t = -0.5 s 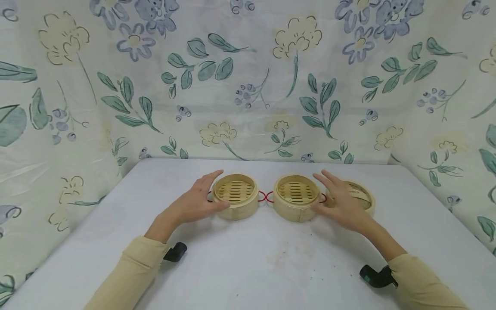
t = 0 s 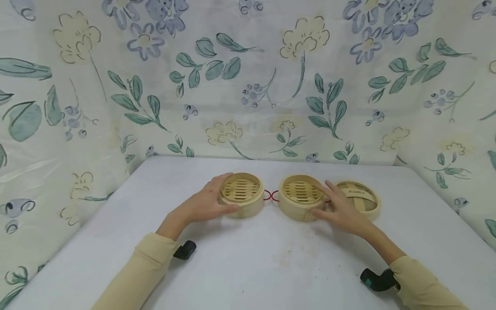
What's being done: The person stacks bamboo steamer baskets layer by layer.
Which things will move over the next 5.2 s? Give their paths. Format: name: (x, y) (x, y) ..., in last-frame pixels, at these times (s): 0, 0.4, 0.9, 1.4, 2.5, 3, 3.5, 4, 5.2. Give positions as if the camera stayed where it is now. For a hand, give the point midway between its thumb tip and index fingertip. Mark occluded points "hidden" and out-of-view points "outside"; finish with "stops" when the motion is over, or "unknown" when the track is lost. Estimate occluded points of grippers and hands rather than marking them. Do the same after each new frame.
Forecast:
bamboo steamer basket with red handles: (301, 197) (301, 197) (301, 196) (302, 197) (303, 192) (307, 185) (300, 186) (288, 186) (253, 174)
right hand: (299, 196) (295, 203) (295, 205) (296, 204) (299, 199) (302, 195) (296, 197) (284, 197) (250, 181)

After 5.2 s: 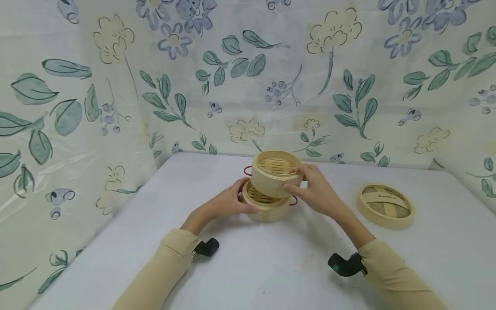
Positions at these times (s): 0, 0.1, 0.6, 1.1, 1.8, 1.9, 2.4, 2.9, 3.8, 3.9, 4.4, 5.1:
bamboo steamer basket with red handles: (276, 173) (273, 174) (266, 179) (268, 181) stops
right hand: (273, 180) (269, 183) (260, 188) (261, 189) (260, 191) (260, 191) (258, 189) (260, 189) (277, 179) (278, 179) (290, 179) (305, 184)

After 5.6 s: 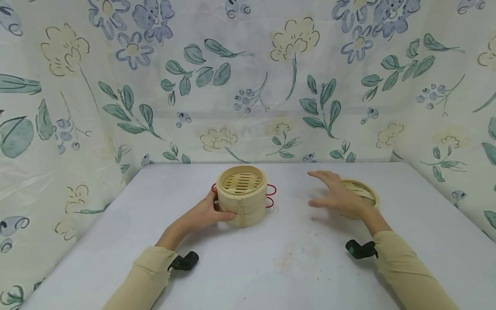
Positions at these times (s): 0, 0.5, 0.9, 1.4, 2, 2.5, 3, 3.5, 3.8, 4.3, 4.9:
woven bamboo steamer lid: (355, 199) (355, 199) (354, 200) (354, 201) (354, 201) (354, 200) (352, 199) (347, 195) (344, 197) (338, 189) (312, 165)
right hand: (295, 187) (308, 187) (320, 191) (318, 193) (319, 191) (319, 191) (319, 187) (315, 184) (313, 185) (306, 175) (283, 152)

